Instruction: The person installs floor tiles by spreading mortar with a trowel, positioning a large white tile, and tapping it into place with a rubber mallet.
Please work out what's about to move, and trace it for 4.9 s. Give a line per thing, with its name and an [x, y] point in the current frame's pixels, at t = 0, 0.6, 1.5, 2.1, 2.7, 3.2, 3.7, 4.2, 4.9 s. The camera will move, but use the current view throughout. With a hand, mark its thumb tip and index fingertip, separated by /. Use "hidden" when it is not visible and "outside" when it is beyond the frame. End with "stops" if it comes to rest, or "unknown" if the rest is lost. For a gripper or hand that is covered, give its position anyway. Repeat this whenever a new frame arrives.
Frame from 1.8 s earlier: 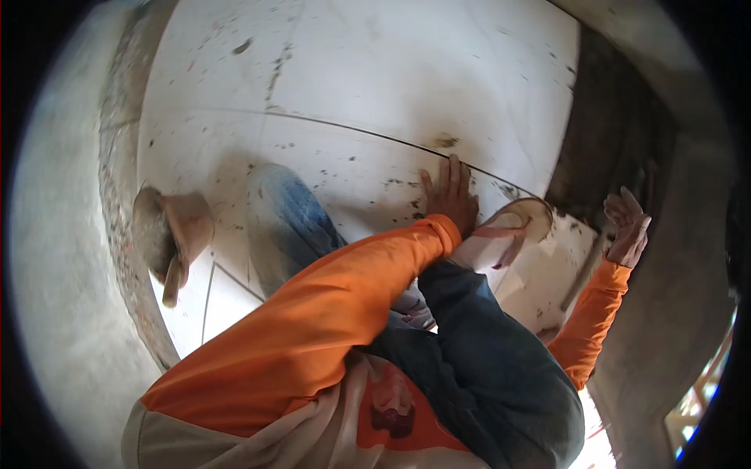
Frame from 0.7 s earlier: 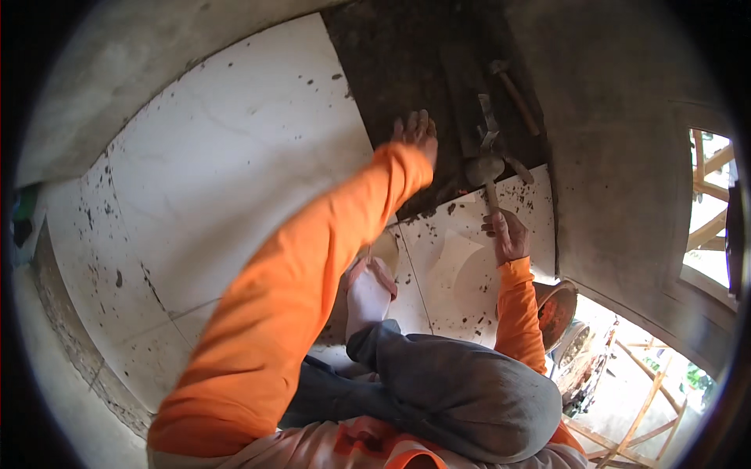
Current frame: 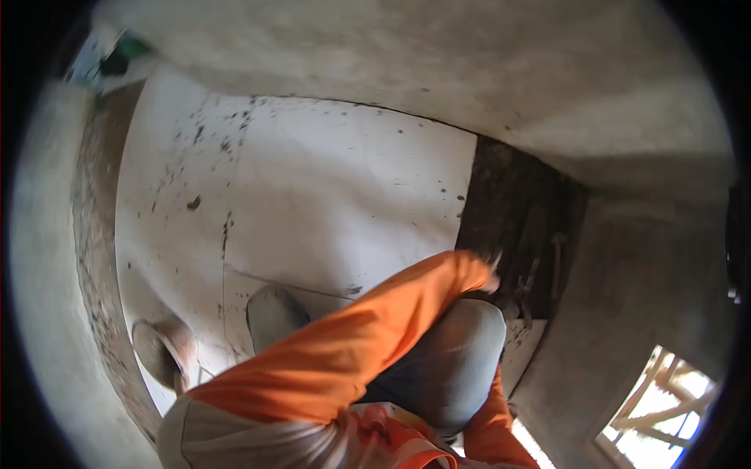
rubber mallet with wooden handle: [506, 310] [492, 316] [468, 325] [347, 131] [377, 161] [374, 161] [340, 170] [346, 155] [343, 142]
left hand: [550, 267]/[558, 251] [315, 292]/[315, 282] [415, 281]/[415, 238] [283, 224]/[262, 210] [270, 227]/[250, 228] [275, 175]/[253, 170] unknown
right hand: [497, 331]/[500, 339] [496, 290]/[507, 293] [463, 350]/[471, 355] [367, 170]/[383, 175] [371, 189]/[385, 195] [360, 183]/[370, 181] [348, 180]/[349, 178] [352, 181]/[367, 183] [343, 182]/[359, 185]

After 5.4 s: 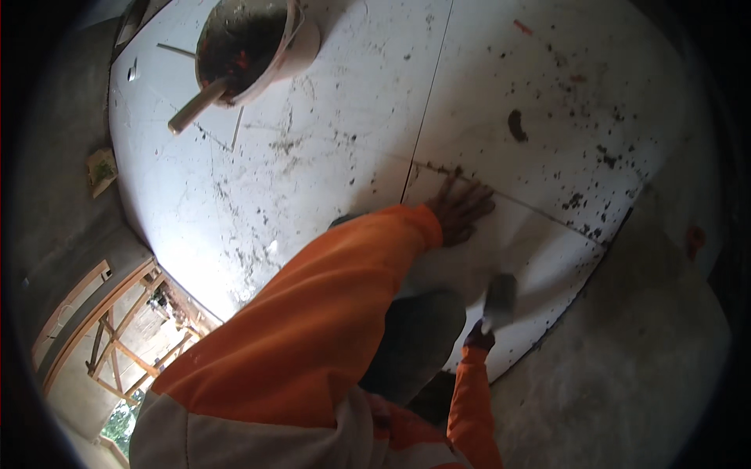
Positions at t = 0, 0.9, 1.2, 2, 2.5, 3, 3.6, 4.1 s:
rubber mallet with wooden handle: [495, 310] [502, 291] [523, 328] [520, 294] [521, 308] [514, 316] [502, 333] [490, 347]
right hand: [479, 322]/[483, 323] [487, 316]/[484, 321] [493, 312]/[488, 318] [487, 306]/[485, 314] [486, 311]/[487, 314] [487, 313]/[488, 314] [481, 319]/[480, 319] [477, 331]/[479, 326]

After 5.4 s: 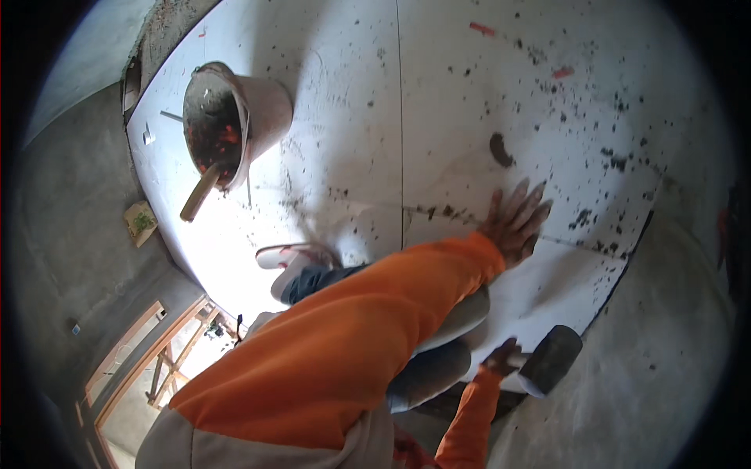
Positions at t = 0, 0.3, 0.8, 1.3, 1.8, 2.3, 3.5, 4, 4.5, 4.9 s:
rubber mallet with wooden handle: [537, 361] [516, 322] [504, 310] [517, 320] [525, 327] [510, 338] [474, 358] [467, 387] [457, 399] [449, 413]
left hand: [530, 228]/[542, 196] [513, 241]/[526, 215] [481, 230]/[488, 201] [482, 229]/[488, 197] [485, 230]/[493, 196] [481, 220]/[486, 182] [550, 270]/[582, 249] [549, 263]/[583, 247] [524, 304]/[551, 294] [524, 307]/[550, 302]
right hand: [503, 329]/[495, 331] [499, 335]/[496, 333] [491, 329]/[491, 330] [489, 322]/[496, 324] [485, 328]/[492, 324] [487, 325]/[492, 319] [441, 343]/[434, 346] [436, 349]/[426, 350] [420, 344]/[417, 344] [412, 344]/[409, 344]

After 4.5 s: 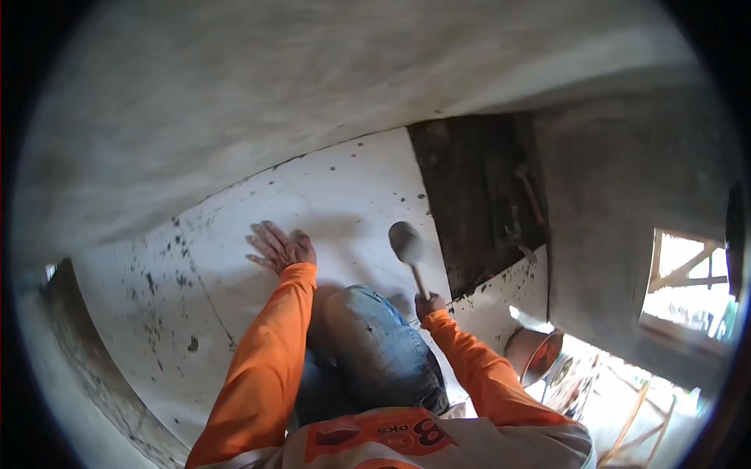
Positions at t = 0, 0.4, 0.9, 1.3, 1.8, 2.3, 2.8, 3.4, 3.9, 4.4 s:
rubber mallet with wooden handle: [413, 261] [421, 268] [425, 295] [430, 280] [440, 294] [432, 253] stops
pointed trowel with wooden handle: [516, 242] [516, 242] [516, 242] [516, 242] [516, 242] [516, 242] [515, 245] [426, 153] [424, 162] [446, 160]
left hand: [295, 235]/[265, 222] [299, 230]/[268, 219] [291, 227]/[260, 217] [295, 227]/[265, 216] [286, 230]/[256, 220] [280, 228]/[250, 219] [289, 232]/[261, 222] stops
right hand: [422, 290]/[425, 291] [421, 302]/[424, 302] [423, 328]/[427, 330] [428, 311]/[431, 314] [429, 321]/[431, 318] [490, 261]/[501, 250] [525, 241]/[528, 236] [429, 173]/[435, 176] [428, 176]/[434, 180] [452, 171]/[457, 176]

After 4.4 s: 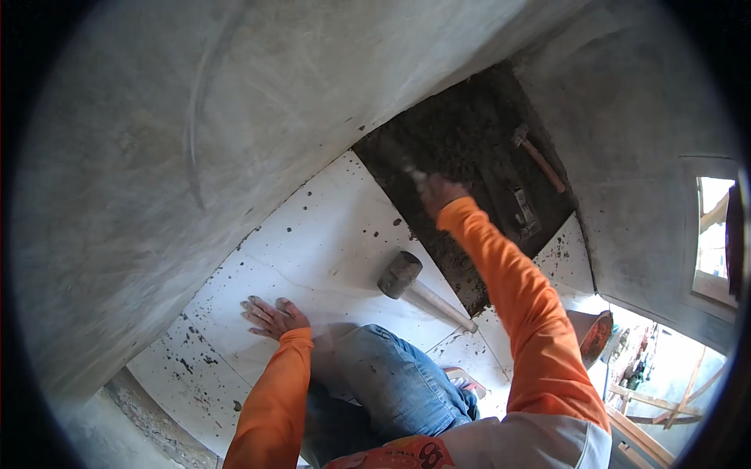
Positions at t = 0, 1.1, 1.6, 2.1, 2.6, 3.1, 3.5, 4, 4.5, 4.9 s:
pointed trowel with wooden handle: [413, 172] [408, 187] [409, 201] [447, 165] [450, 262] [441, 264] [480, 310] [506, 274] [491, 291] [467, 222]
right hand: [425, 181]/[436, 182] [410, 204]/[422, 201] [415, 221]/[423, 212] [440, 182]/[450, 181] [458, 283]/[464, 280] [447, 281]/[452, 280] [488, 325]/[495, 325] [518, 283]/[527, 286] [499, 286]/[497, 278] [479, 200]/[478, 195]

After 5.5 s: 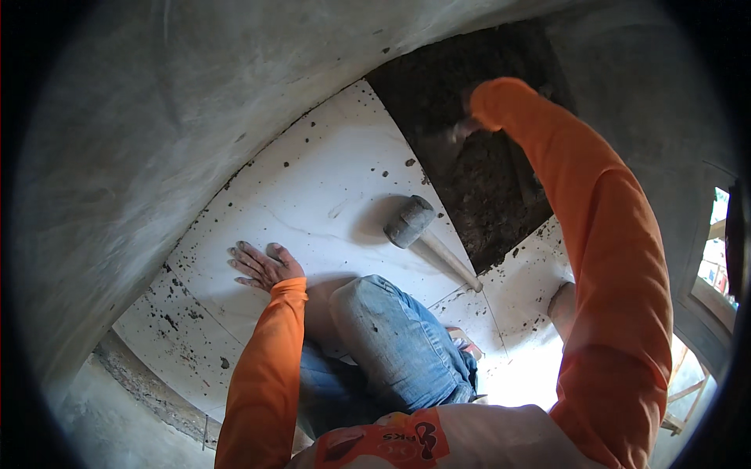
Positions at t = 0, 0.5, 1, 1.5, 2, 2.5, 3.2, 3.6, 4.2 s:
rubber mallet with wooden handle: [428, 239] [428, 239] [428, 239] [397, 261] [361, 266] stops
pointed trowel with wooden handle: [454, 135] [454, 89] [509, 183] stops
left hand: [274, 244]/[239, 244] [276, 244]/[241, 245] [284, 308]/[255, 292] [340, 382]/[302, 366] [323, 355]/[291, 340] [319, 357]/[289, 344] [321, 359]/[290, 348] [335, 354]/[307, 341] [322, 350]/[294, 336]
right hand: [475, 118]/[468, 112] [471, 94]/[488, 94] [504, 203]/[528, 192] [411, 275]/[409, 255] [366, 151]/[364, 125] [404, 228]/[412, 191] [264, 254]/[237, 245] [193, 283]/[174, 265] [462, 75]/[472, 74]

